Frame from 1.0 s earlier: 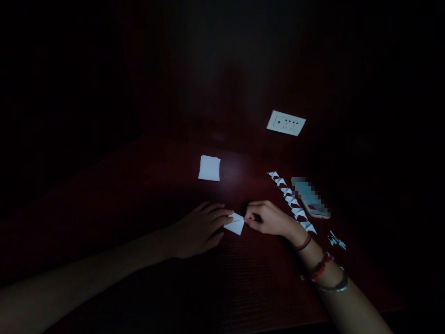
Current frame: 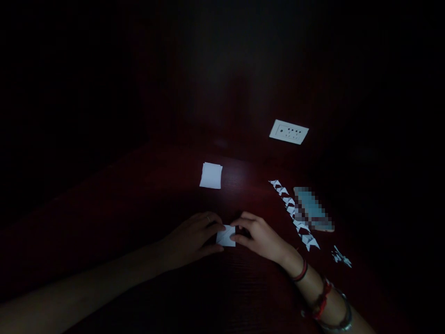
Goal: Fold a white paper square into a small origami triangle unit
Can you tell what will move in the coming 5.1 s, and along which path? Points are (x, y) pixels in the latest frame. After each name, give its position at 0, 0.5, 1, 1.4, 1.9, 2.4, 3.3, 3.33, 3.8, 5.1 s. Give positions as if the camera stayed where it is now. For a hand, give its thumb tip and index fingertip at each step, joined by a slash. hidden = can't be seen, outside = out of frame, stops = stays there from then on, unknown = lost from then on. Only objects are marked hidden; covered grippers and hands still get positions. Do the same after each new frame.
folded white paper square: (226, 236) (225, 237) (225, 235) (226, 228) (228, 229) (228, 231) (228, 233) (228, 233) (229, 231) (228, 246)
left hand: (222, 248)/(228, 232) (220, 231)/(223, 226) (221, 224)/(223, 227) (221, 228)/(223, 230) (219, 227)/(220, 230) (218, 228)/(221, 231) (217, 224)/(218, 229) (216, 224)/(217, 229) (218, 226)/(220, 231) (220, 234)/(221, 238)
right hand: (233, 238)/(229, 228) (233, 239)/(233, 232) (234, 228)/(231, 230) (232, 230)/(227, 231) (239, 230)/(237, 233) (242, 231)/(239, 233) (239, 224)/(237, 229) (239, 223)/(237, 229) (238, 225)/(237, 228) (231, 236)/(228, 236)

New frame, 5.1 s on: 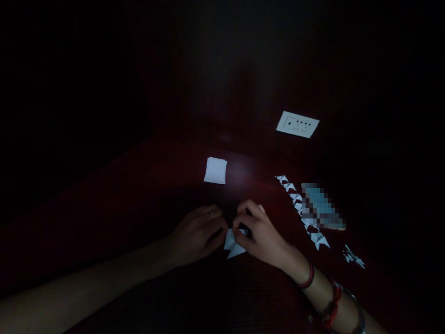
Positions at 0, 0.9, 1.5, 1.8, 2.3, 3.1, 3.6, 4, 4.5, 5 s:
folded white paper square: (234, 242) (233, 234) (232, 229) stops
left hand: (226, 230)/(226, 234) (222, 225)/(223, 229) (224, 233)/(228, 230) (222, 236)/(228, 228) (222, 238)/(229, 229) (218, 239)/(221, 242) (217, 231)/(230, 222) (215, 233)/(231, 229) (210, 243)/(231, 241) (215, 240)/(229, 233)
right hand: (237, 232)/(234, 232) (243, 235)/(240, 226) (240, 227)/(235, 225) (238, 231)/(236, 226) (235, 243)/(229, 228) (235, 239)/(231, 225) (236, 239)/(228, 223) (235, 239)/(229, 225) (235, 239)/(229, 225) (236, 237)/(230, 232)

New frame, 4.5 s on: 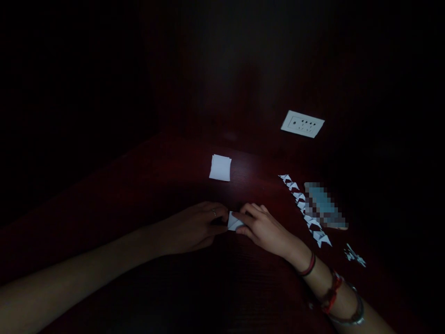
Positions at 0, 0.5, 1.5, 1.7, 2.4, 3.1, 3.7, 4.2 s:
left hand: (215, 233)/(235, 233) (220, 230)/(233, 225) (220, 223)/(236, 217) (223, 229)/(236, 221) (224, 225)/(230, 222) (218, 224)/(222, 222) (220, 228)/(226, 223) (221, 234)/(227, 225)
right hand: (238, 231)/(233, 218) (240, 229)/(234, 225) (246, 215)/(236, 206) (245, 215)/(238, 208) (247, 215)/(242, 214) (246, 220)/(238, 222) (248, 217)/(240, 207) (247, 223)/(240, 206)

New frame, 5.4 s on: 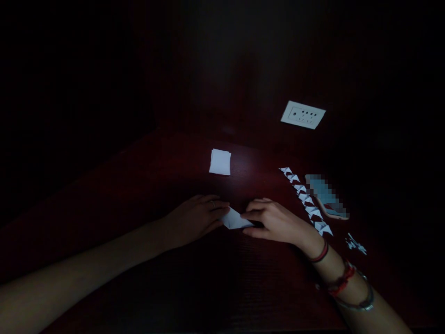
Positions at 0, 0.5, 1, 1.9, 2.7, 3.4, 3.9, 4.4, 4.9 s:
left hand: (223, 222)/(232, 211) (224, 221)/(233, 212) (226, 219)/(232, 210) (227, 215)/(231, 218) (225, 211)/(226, 215) (221, 208)/(222, 212) (224, 215)/(232, 205) (226, 217)/(233, 197) (227, 225)/(234, 208)
right hand: (246, 234)/(241, 222) (258, 238)/(257, 235) (245, 219)/(242, 217) (243, 216)/(240, 218) (246, 214)/(242, 214) (260, 199)/(258, 202) (251, 206)/(251, 206) (246, 200)/(244, 204) (251, 203)/(250, 192)

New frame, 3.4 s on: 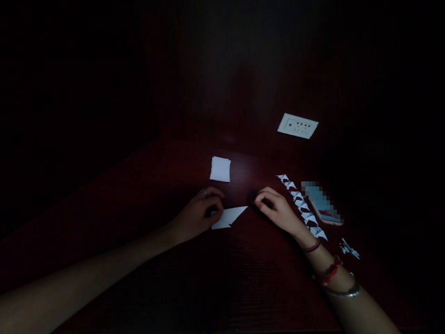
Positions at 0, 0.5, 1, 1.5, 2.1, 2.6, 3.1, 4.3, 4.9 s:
left hand: (221, 212)/(222, 216) (223, 219)/(231, 210) (225, 221)/(232, 202) (226, 229)/(233, 213) (224, 222)/(231, 199) (221, 223)/(233, 212) (222, 224)/(233, 213) (222, 224)/(231, 212) (221, 218)/(229, 206)
right hand: (257, 204)/(255, 207) (249, 211)/(249, 211) (244, 206)/(242, 209) (249, 208)/(248, 198) (237, 224)/(230, 217) (237, 226)/(231, 216) (233, 228)/(230, 205) (242, 240)/(243, 238) (239, 231)/(234, 223)

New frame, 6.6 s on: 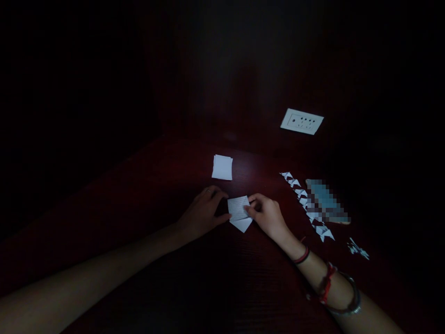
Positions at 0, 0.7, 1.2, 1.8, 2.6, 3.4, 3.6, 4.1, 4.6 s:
folded white paper square: (240, 212) (238, 207) (240, 211) (238, 211) (238, 213) (236, 213) (235, 216) (234, 220) (231, 221)
left hand: (230, 214)/(229, 199) (230, 214)/(228, 200) (230, 215)/(234, 208) (232, 215)/(237, 209) (231, 216)/(236, 212) (229, 217)/(236, 208) (228, 218)/(236, 212) (232, 204)/(230, 214) (230, 212)/(228, 215)
right hand: (248, 207)/(246, 203) (247, 201)/(248, 199) (252, 201)/(250, 194) (247, 201)/(247, 197) (247, 205)/(245, 193) (243, 213)/(238, 198) (244, 214)/(236, 211) (244, 219)/(234, 217) (242, 219)/(229, 219)

